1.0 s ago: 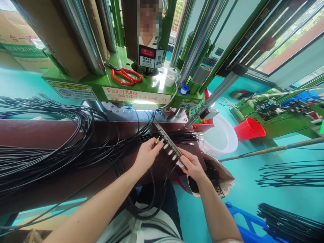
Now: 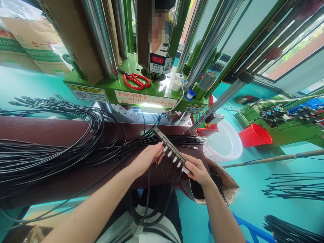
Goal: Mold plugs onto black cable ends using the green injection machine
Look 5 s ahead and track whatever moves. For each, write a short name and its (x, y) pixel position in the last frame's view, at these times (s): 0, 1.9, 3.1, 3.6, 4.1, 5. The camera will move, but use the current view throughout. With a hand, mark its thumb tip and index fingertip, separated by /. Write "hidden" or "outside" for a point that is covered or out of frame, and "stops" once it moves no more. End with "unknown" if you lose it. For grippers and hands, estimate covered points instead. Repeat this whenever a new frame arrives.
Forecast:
metal fixture bar: (171, 148) (160, 156) stops
bunch of black cables: (161, 189) (164, 180) stops
bunch of black cables: (149, 130) (149, 130) (149, 130) (149, 130) (152, 122) (152, 121)
left hand: (163, 142)/(157, 156) outside unknown
right hand: (185, 161)/(178, 153) (179, 141)/(177, 141) (174, 147)/(168, 146) unknown

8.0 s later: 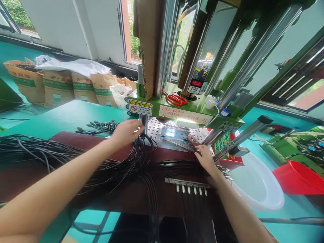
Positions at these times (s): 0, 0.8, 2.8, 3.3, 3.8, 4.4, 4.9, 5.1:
bunch of black cables: (192, 215) (189, 218) (183, 150) (183, 152) stops
bunch of black cables: (140, 147) (134, 152) hidden hidden hidden hidden hidden hidden
left hand: (144, 130)/(142, 132) (142, 134)/(134, 136) (184, 135)/(184, 135) (181, 134)/(181, 135) (168, 130)/(168, 128) (172, 127)/(171, 128) stops
right hand: (196, 153)/(194, 149) (211, 191)/(198, 181) unknown

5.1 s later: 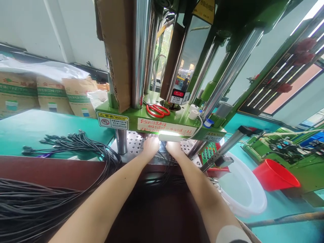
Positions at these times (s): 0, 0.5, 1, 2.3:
left hand: (155, 141)/(157, 139) (162, 142)/(162, 142) (162, 142)/(162, 141) (156, 145)/(155, 138)

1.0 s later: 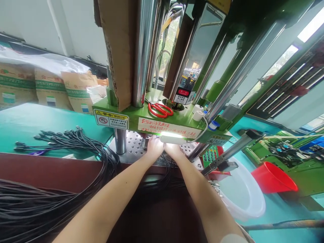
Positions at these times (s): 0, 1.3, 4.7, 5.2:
bunch of black cables: (168, 170) (168, 168) (171, 179) (171, 179)
left hand: (163, 142)/(163, 141) (157, 145)/(156, 138) unknown
right hand: (165, 140)/(162, 141) (165, 145)/(167, 143) outside/(208, 229) outside/(206, 233)

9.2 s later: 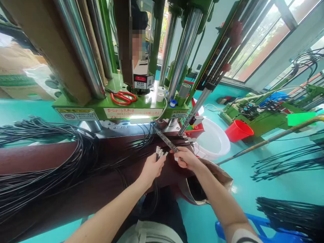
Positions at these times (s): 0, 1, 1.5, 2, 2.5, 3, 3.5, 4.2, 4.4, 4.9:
metal fixture bar: (167, 141) (174, 145) (170, 143) (170, 146) (170, 145) (170, 146) (167, 147) (169, 145) (167, 147) (164, 150)
bunch of black cables: (155, 186) (159, 188) (159, 190) (158, 192) (159, 192) (156, 192) (158, 190) (157, 191) (157, 192) (156, 195)
left hand: (168, 155)/(163, 160) (168, 157)/(167, 160) (175, 157)/(169, 159) (167, 151)/(166, 156) (171, 152)/(167, 158) (160, 146)/(157, 152) (166, 149)/(162, 157) (153, 144)/(154, 149) (160, 146)/(158, 154) (158, 147)/(155, 156)
right hand: (174, 153)/(171, 153) (180, 154)/(174, 150) (179, 155)/(174, 150) (178, 156)/(173, 150) (178, 156)/(173, 150) (178, 157)/(173, 151) (177, 158)/(171, 153) (178, 158)/(173, 152) (177, 158)/(172, 153) (174, 161)/(169, 154)

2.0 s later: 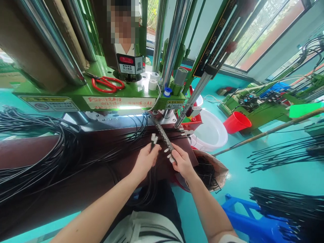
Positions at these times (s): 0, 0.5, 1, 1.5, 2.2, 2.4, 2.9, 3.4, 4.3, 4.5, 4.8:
metal fixture bar: (165, 138) (165, 138) (165, 139) (162, 140) (164, 138) (162, 140) (159, 143) (160, 144) (157, 149) (165, 157) (158, 158)
bunch of black cables: (152, 186) (152, 185) (149, 186) (151, 184) (150, 185) (150, 186) (149, 188) (147, 188) (145, 194) (147, 196) (149, 194)
left hand: (161, 145)/(159, 150) (164, 146)/(161, 152) (152, 140)/(150, 146) (159, 142)/(156, 151) (145, 137)/(147, 142) (153, 140)/(151, 148) (151, 140)/(148, 150) (143, 140)/(142, 150) (146, 146)/(145, 157) (145, 156)/(143, 165) (136, 161)/(137, 166)
right hand: (172, 149)/(168, 143) (173, 150)/(168, 143) (172, 151)/(168, 145) (171, 152)/(166, 146) (172, 151)/(168, 145) (171, 152)/(166, 147) (168, 155)/(163, 148) (170, 154)/(164, 148) (171, 163)/(164, 154) (178, 169)/(170, 158) (169, 158)/(163, 156)

